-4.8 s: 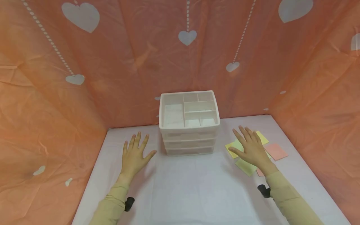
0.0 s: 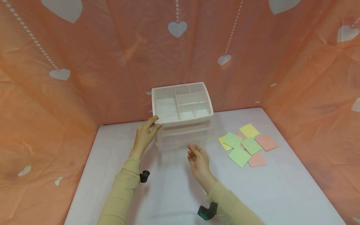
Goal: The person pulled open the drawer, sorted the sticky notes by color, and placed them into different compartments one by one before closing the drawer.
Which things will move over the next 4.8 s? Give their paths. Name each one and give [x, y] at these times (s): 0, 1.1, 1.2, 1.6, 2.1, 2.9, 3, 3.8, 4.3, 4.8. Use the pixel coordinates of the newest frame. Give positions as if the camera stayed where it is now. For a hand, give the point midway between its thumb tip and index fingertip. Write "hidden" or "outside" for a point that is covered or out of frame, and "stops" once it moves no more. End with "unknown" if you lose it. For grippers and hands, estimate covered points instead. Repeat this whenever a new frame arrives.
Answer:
right hand: [190, 145] [193, 156] [193, 156] [194, 155] [194, 154] [194, 155] [196, 154] [230, 141] [244, 144] [241, 151]

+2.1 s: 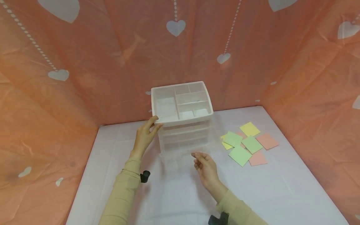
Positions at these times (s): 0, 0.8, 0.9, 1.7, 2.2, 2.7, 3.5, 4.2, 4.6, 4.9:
green sticky note pad: [240, 156] [240, 156] [240, 156] [240, 156] [240, 156] [240, 156] [241, 156] [243, 154] [244, 148] [244, 142]
right hand: [194, 154] [194, 155] [196, 154] [230, 141] [244, 143] [242, 151] [244, 158] [250, 155] [251, 148] [251, 143]

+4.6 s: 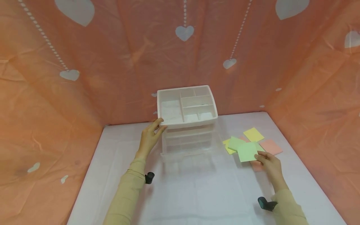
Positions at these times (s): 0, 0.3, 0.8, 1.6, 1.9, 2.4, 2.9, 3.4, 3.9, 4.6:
green sticky note pad: [247, 152] [248, 146] [248, 134] [227, 124] [210, 129] [194, 131] [182, 136] [178, 140] [177, 142] [179, 144]
right hand: [254, 153] [255, 148] [255, 137] [235, 126] [220, 127] [203, 127] [189, 129] [182, 133] [182, 135] [184, 132]

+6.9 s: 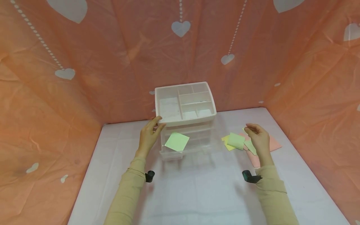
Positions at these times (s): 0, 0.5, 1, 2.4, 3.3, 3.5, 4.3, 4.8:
green sticky note pad: [251, 146] [251, 146] [254, 145] [254, 147] [255, 147] [255, 145] [253, 136] [249, 128]
right hand: [244, 126] [254, 135] [256, 147] [258, 150] [263, 147] [262, 146] [260, 137] [256, 129]

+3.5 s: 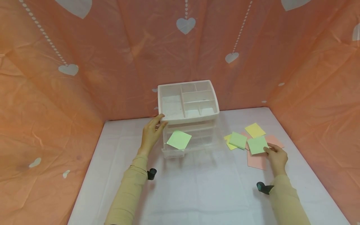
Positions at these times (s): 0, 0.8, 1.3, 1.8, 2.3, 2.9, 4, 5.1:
green sticky note pad: [258, 145] [257, 136] [254, 128] [244, 121] [228, 120] [207, 126] [194, 135] [193, 136]
right hand: [265, 146] [262, 137] [259, 129] [251, 122] [235, 120] [214, 120] [197, 127] [198, 130]

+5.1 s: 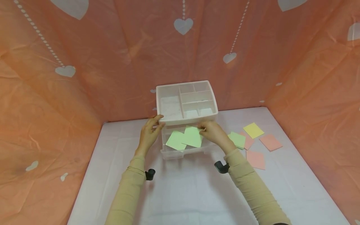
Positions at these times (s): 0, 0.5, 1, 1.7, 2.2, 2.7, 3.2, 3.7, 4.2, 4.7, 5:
right hand: [197, 130] [198, 131] [197, 128] [210, 118] [229, 120] [238, 127] [238, 136] [240, 140] [241, 140] [245, 139] [246, 138]

